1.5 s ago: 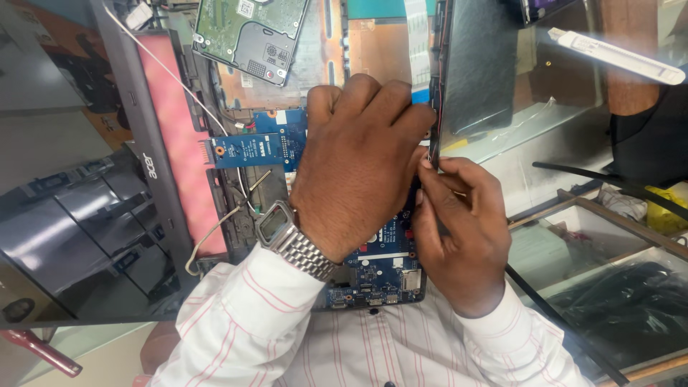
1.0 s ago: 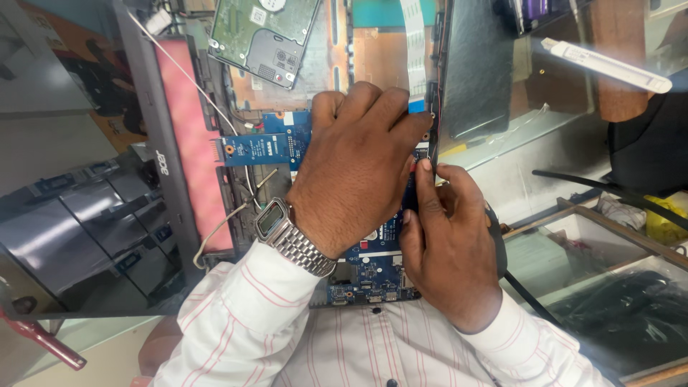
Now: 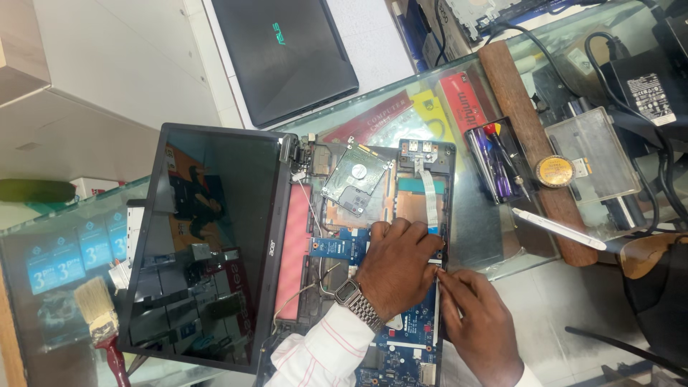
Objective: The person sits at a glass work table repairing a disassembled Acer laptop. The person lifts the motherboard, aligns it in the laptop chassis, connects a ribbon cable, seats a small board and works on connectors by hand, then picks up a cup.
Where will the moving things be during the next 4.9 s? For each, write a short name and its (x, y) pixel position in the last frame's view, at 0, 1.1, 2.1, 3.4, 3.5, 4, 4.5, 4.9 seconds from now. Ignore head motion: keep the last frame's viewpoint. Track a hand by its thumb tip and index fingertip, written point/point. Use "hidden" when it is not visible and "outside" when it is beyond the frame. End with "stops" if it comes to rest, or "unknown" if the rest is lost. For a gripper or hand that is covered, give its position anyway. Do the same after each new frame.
blue laptop motherboard: (406, 317) (414, 321) (404, 306) (413, 283) (412, 283) (405, 301) (408, 299) (410, 284)
white ribbon cable with blue tip: (430, 198) (430, 198) (430, 198) (431, 169) (430, 167) (450, 173) (428, 179) (428, 156)
left hand: (434, 269)/(439, 244) (431, 274)/(439, 245) (370, 308)/(363, 292) (371, 311)/(371, 283) (370, 314)/(369, 283) (357, 316)/(355, 294) (365, 317)/(363, 291) (365, 311)/(368, 285)
right hand: (442, 293)/(441, 271) (440, 282)/(445, 268) (477, 257)/(471, 245) (419, 217)/(410, 209) (416, 211)/(409, 206) (447, 179)/(430, 177) (436, 211)/(419, 197) (412, 205)/(397, 190)

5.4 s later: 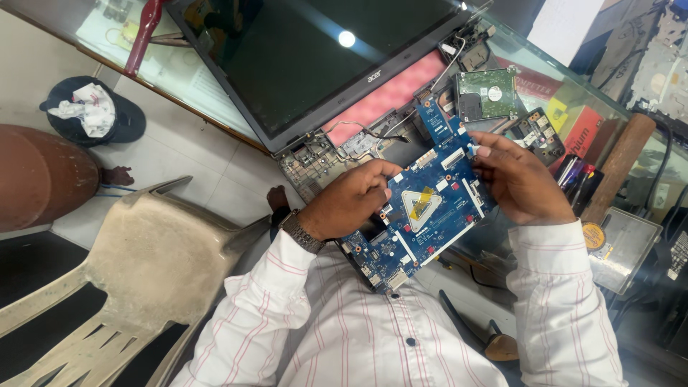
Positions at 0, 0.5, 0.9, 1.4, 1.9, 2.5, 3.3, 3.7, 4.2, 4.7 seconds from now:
blue laptop motherboard: (428, 206) (426, 208) (424, 209) (420, 208) (415, 210) (408, 211) (407, 211) (402, 210) (405, 210) (408, 208)
white ribbon cable with blue tip: (522, 141) (522, 141) (520, 143) (518, 147) (502, 170) (491, 169) (498, 168) stops
left hand: (386, 195)/(405, 176) (402, 188)/(391, 182) (431, 163)/(417, 154) (435, 163)/(441, 166) (429, 163)/(436, 163) (422, 165)/(419, 165) (421, 165)/(418, 161) (419, 168)/(409, 157) (421, 169)/(411, 152) (426, 169)/(419, 156)
right hand: (481, 150)/(465, 137) (478, 152)/(468, 141) (483, 150)/(468, 145) (485, 148)/(464, 146) (489, 165)/(481, 155) (516, 177)/(503, 167) (473, 200)/(473, 183) (466, 211)/(467, 193) (487, 210)/(479, 194) (464, 203)/(477, 183)

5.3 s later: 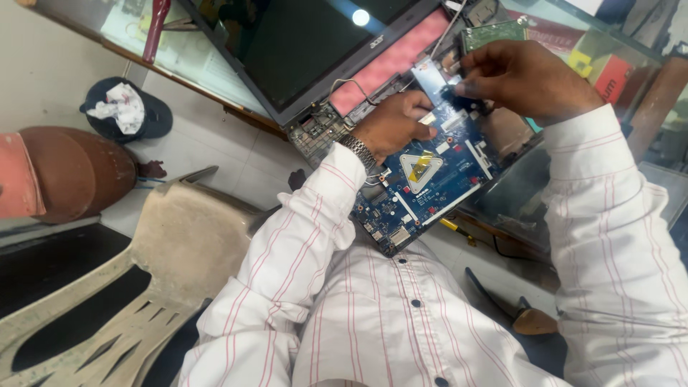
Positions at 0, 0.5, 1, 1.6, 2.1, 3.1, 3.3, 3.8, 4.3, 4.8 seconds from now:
thin grey laptop cable: (357, 84) (357, 84) (377, 75) (400, 65) (350, 77) stops
left hand: (438, 134)/(442, 110) (440, 131)/(442, 109) (400, 72)/(401, 58) (417, 5)/(419, 12) (344, 36)/(332, 33) (368, 206)/(354, 197) (369, 205)/(353, 195) (369, 206)/(353, 194) (367, 205)/(352, 196) (368, 209)/(353, 200)
right hand: (458, 92)/(458, 73) (438, 114)/(429, 104) (434, 116)/(420, 104) (436, 114)/(425, 104) (443, 110)/(439, 97) (440, 107)/(437, 78) (440, 107)/(436, 78) (444, 112)/(449, 69) stops

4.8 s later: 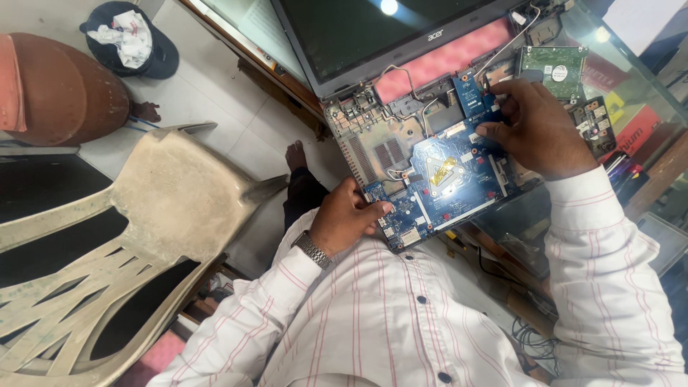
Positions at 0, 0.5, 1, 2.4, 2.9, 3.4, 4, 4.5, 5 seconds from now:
blue laptop motherboard: (451, 173) (442, 168) (447, 157) (454, 149) (460, 155) (458, 162) (451, 156) stops
left hand: (388, 207)/(372, 194) (387, 167)/(368, 159) (445, 128)/(440, 76) (449, 143)/(441, 91) (439, 124)/(439, 72) (444, 123)/(445, 74) (442, 130)/(445, 76) (450, 140)/(449, 76) (450, 142)/(449, 77)
right hand: (482, 132)/(496, 88) (473, 130)/(490, 60) (472, 126)/(471, 63) (478, 125)/(478, 67) (492, 123)/(498, 58) (486, 124)/(479, 64) (482, 123)/(470, 71) stops

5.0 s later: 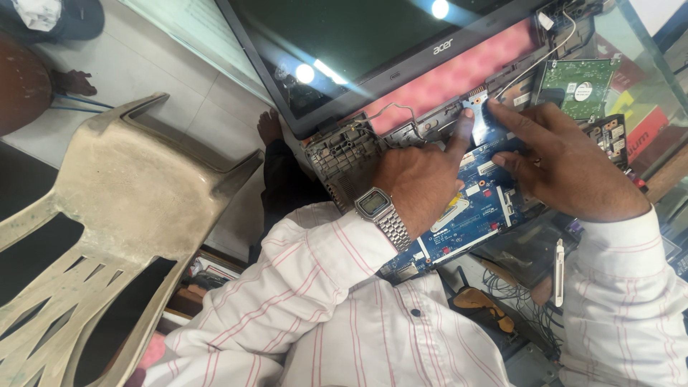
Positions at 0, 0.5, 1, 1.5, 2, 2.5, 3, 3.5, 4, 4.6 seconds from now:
blue laptop motherboard: (466, 204) (465, 207) (465, 205) (465, 207) (466, 207) (462, 207) (469, 215) (506, 211) (475, 217) (470, 211)
left hand: (462, 185)/(464, 110) (462, 186)/(465, 111) (460, 191)/(463, 114) (461, 189)/(458, 119) (459, 192)/(457, 119) (457, 191)/(454, 121) (471, 184)/(457, 130) (475, 180)/(465, 116) (488, 168)/(495, 118) (485, 185)/(467, 120)
right hand: (501, 168)/(493, 107) (501, 165)/(500, 104) (504, 167)/(493, 112) (505, 167)/(503, 100) (502, 165)/(498, 103) (503, 167)/(503, 99) (528, 175)/(528, 124) (567, 159)/(569, 138) (548, 168)/(553, 142) (533, 163)/(535, 125)

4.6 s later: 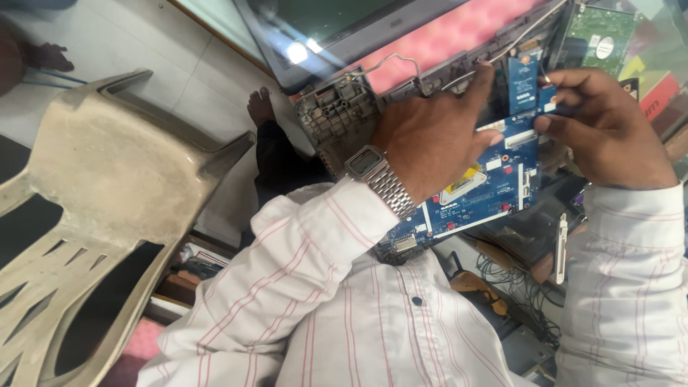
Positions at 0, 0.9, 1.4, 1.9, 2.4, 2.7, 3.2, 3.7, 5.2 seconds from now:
blue laptop motherboard: (473, 180) (463, 169) (466, 170) (467, 169) (473, 171) (475, 172) (465, 175) (463, 186) (469, 180)
thin grey laptop cable: (414, 61) (407, 65) (384, 23) (419, 65) stops
left hand: (493, 146)/(475, 74) (435, 114)/(445, 88) (433, 75)/(429, 65) (373, 178)/(367, 158) (376, 191)/(369, 187) (375, 193)/(369, 190) (370, 197)/(366, 186) (373, 206)/(369, 203) (478, 143)/(477, 68)
right hand: (544, 125)/(547, 83) (523, 106)/(524, 54) (533, 108)/(532, 61) (537, 101)/(531, 56) (539, 96)/(527, 53) (540, 97)/(532, 51) (518, 104)/(521, 63) (516, 112)/(515, 76) (523, 122)/(538, 89)

